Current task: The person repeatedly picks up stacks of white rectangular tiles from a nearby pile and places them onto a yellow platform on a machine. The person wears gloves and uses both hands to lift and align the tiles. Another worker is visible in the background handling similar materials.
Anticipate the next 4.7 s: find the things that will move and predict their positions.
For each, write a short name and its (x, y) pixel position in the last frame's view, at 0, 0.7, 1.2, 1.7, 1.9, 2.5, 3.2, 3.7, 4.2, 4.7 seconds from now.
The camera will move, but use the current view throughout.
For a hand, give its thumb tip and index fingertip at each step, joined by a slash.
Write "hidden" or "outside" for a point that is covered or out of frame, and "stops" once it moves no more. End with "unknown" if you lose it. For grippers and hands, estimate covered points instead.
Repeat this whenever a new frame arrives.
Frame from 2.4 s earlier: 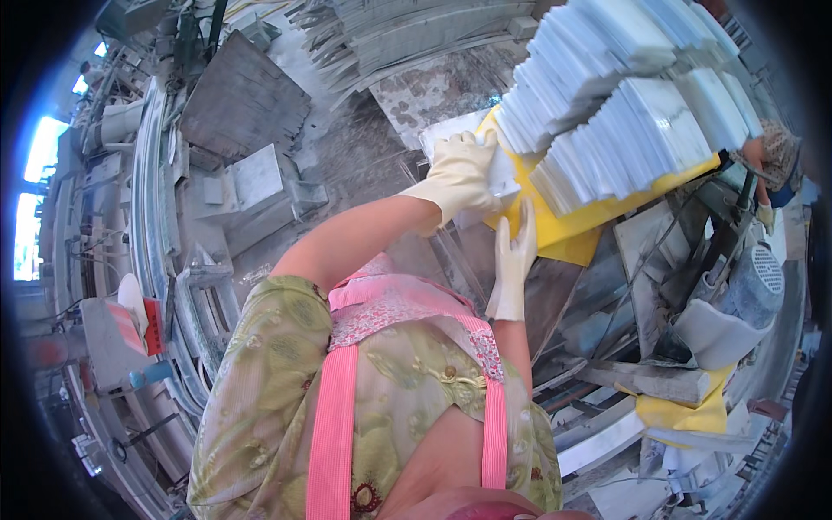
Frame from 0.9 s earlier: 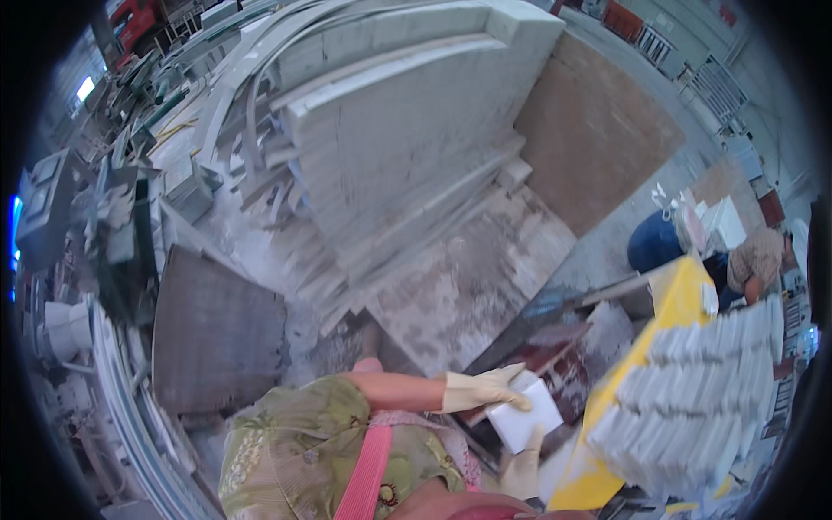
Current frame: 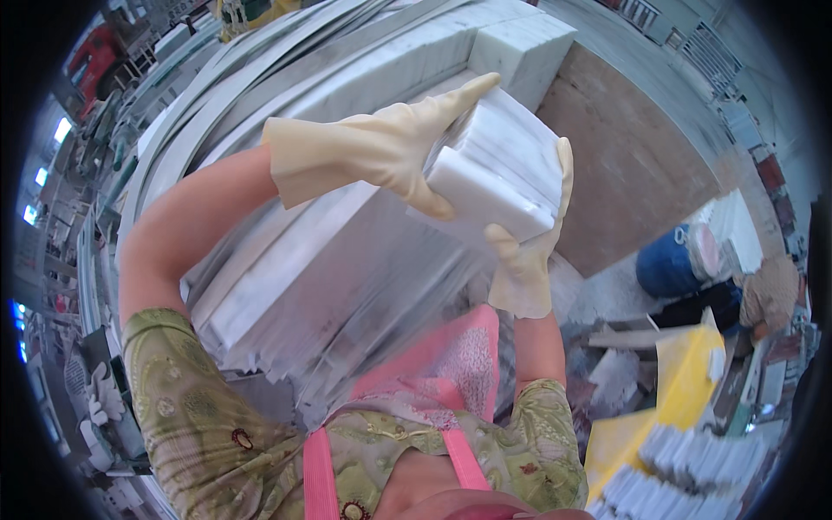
stack of white marble tiles: (494, 169) (492, 67) (482, 62) (479, 64) (481, 66) (479, 69) (469, 69) stops
left hand: (447, 214)/(492, 77) (455, 91)/(497, 30) (442, 68)/(475, 25) (395, 91)/(414, 51) (396, 92)/(416, 54) (403, 90)/(417, 56) (400, 91)/(417, 61) (400, 86)/(416, 60) (397, 83)/(415, 63) (394, 81)/(413, 60)
right hand: (485, 230)/(564, 140) (467, 102)/(541, 65) (463, 91)/(527, 59) (488, 61)/(528, 65) (499, 62)/(524, 64) (521, 77)/(509, 76) (545, 57)/(526, 66) (475, 26)/(488, 19) (558, 21)/(558, 20) (536, 41)/(540, 39)

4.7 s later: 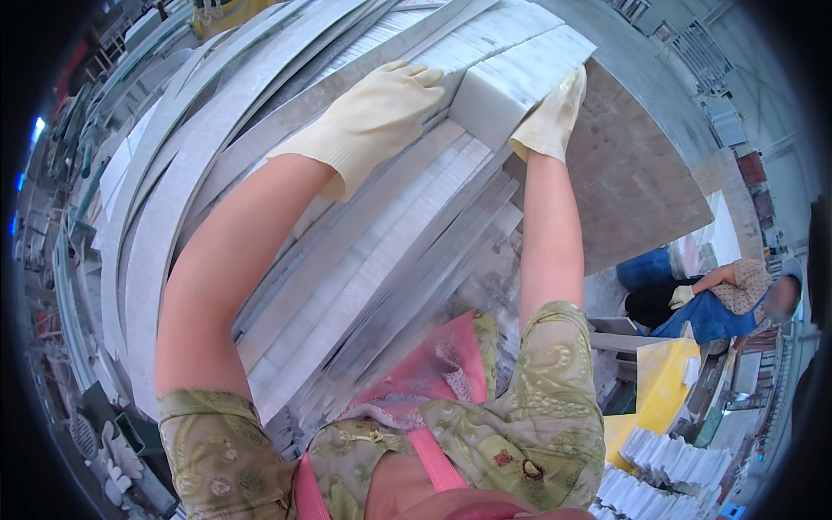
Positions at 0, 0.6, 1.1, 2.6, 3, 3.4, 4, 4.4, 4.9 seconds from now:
left hand: (412, 115)/(435, 89) (412, 113)/(437, 87) (410, 112)/(436, 87) (410, 109)/(436, 85) (438, 134)/(464, 94) (381, 262)/(399, 225) (349, 226)/(368, 193) (469, 351)/(483, 326) outside
right hand: (569, 74)/(568, 65) (487, 97)/(505, 66) (468, 82)/(483, 52) (528, 56)/(542, 42) (551, 322)/(553, 310) (453, 462)/(452, 459) (442, 518)/(442, 515) outside outside

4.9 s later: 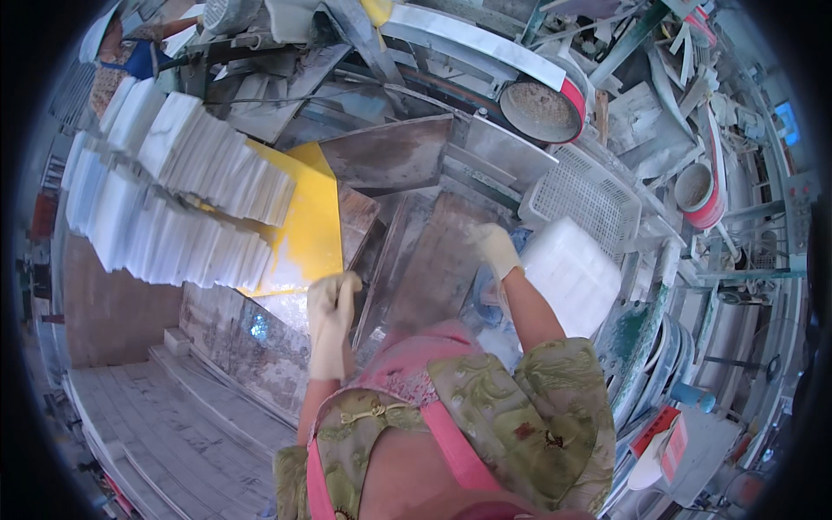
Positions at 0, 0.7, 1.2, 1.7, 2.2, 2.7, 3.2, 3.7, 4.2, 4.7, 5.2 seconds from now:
white marble tile: (547, 73) (554, 78) (528, 60) (522, 64) (323, 195) (297, 224) (291, 224) (300, 223) (301, 227) (292, 241) (288, 249)
white marble tile: hidden hidden hidden (509, 48) (509, 48) (509, 48) (509, 48) (509, 48) (509, 48) (509, 48) (521, 63)
left hand: (347, 282)/(350, 289) (343, 156)/(352, 157) (390, 115)/(396, 118) (377, 159)/(374, 155) (337, 182)/(327, 190) (311, 225)/(310, 233) (313, 228)/(311, 236) (305, 227)/(306, 238) (313, 225)/(315, 240) (299, 237)/(304, 257) (299, 243)/(293, 266)
right hand: (472, 229)/(471, 239) (543, 108)/(558, 74) (525, 87)/(529, 50) (528, 83)/(519, 45) (356, 214)/(295, 168) (347, 249)/(289, 216) (342, 249)/(277, 215) (337, 257)/(274, 223) (340, 264)/(284, 220) (458, 80)/(447, 70) (517, 88)/(527, 65)

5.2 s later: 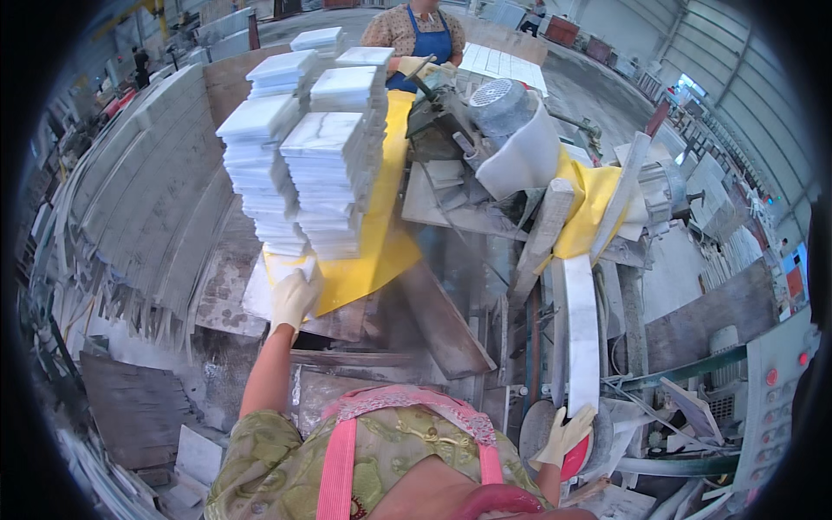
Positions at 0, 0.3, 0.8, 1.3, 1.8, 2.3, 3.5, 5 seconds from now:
white marble tile: (304, 272) (301, 271) (293, 268) (286, 266) (302, 278) (305, 274) hidden hidden
white marble tile: (584, 400) (584, 410) (584, 404) (584, 388) (585, 375) (595, 376) (307, 296) hidden
left hand: (315, 279)/(299, 279) (312, 277)/(297, 280) (303, 277)/(286, 276) (301, 276)/(283, 274) (313, 281)/(294, 283) (314, 282)/(297, 283) (348, 268)/(333, 282) (318, 282)/(295, 280)
right hand: (561, 409)/(591, 405) (560, 417)/(589, 402) (565, 412)/(588, 389) (566, 400)/(585, 369) (569, 386)/(592, 361) (587, 380)/(601, 366) (315, 297)/(331, 273) (404, 317)/(410, 288)

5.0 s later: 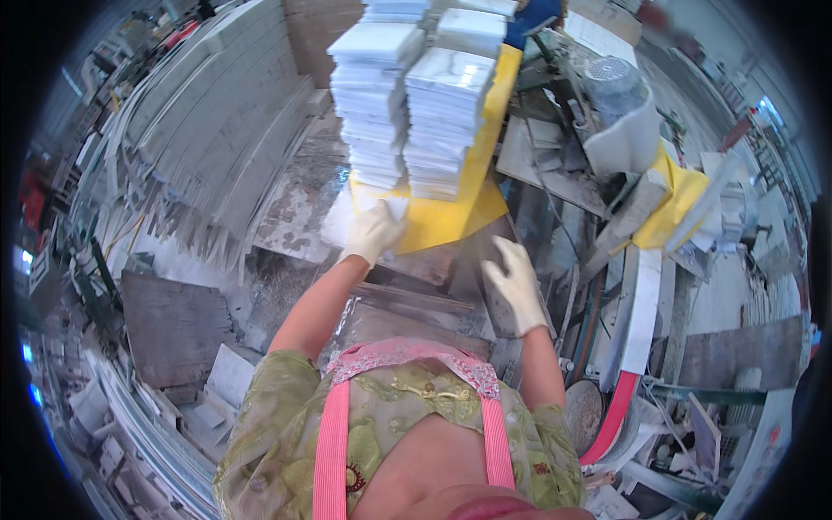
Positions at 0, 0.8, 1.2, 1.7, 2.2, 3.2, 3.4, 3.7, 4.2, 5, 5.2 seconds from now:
white marble tile: (636, 356) (632, 364) (635, 360) (640, 334) (643, 326) (418, 219) (398, 212) (406, 211) hidden hidden hidden
left hand: (408, 219)/(380, 212) (403, 219)/(375, 211) (398, 216)/(372, 211) (389, 213)/(363, 214) (392, 215)/(365, 215) (415, 212)/(387, 219) (414, 213)/(390, 219) (424, 226)/(380, 206) (392, 212)/(370, 189) (394, 225)/(361, 199) (395, 224)/(364, 197)
right hand: (486, 269)/(498, 241) (612, 376)/(643, 361) (618, 365)/(638, 348) (620, 349)/(638, 324) (629, 337)/(646, 318) (412, 219)/(423, 209) (408, 223)/(414, 210) (395, 244)/(408, 220) (612, 280)/(619, 273) (630, 256)/(649, 252) (630, 266)/(648, 260)

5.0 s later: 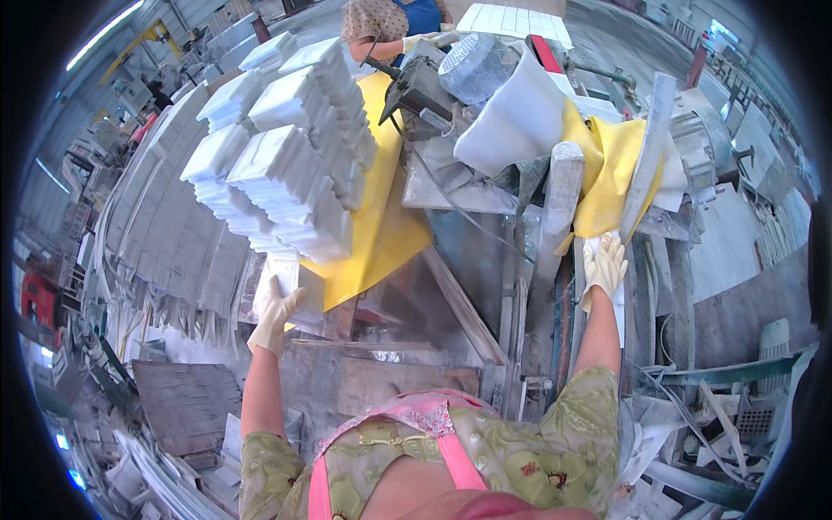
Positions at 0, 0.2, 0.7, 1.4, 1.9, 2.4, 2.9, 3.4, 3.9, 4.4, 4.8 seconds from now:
white marble tile: (605, 296) (606, 301) (602, 341) (598, 362) (599, 375) (602, 342) (603, 323) (448, 304) (319, 289) stops
white marble tile with dark mark: (599, 250) (601, 251) (594, 294) stops
left hand: (304, 292)/(280, 274) (306, 292)/(283, 271) (306, 283)/(287, 268) (306, 280)/(288, 262) (302, 279)/(286, 260) (302, 280)/(287, 265) (302, 281)/(286, 263) (322, 281)/(291, 265) (322, 282)/(298, 267) (331, 288)/(282, 262) (323, 292)/(282, 265)
right hand: (586, 248)/(610, 236) (589, 259)/(611, 245) (597, 305)/(610, 280) (583, 351)/(610, 329) (587, 389)/(614, 360) (605, 349)/(615, 320) (599, 338)/(613, 305) (483, 295)/(483, 287) (316, 295)/(335, 279) (317, 320)/(340, 276) (498, 270)/(504, 257)

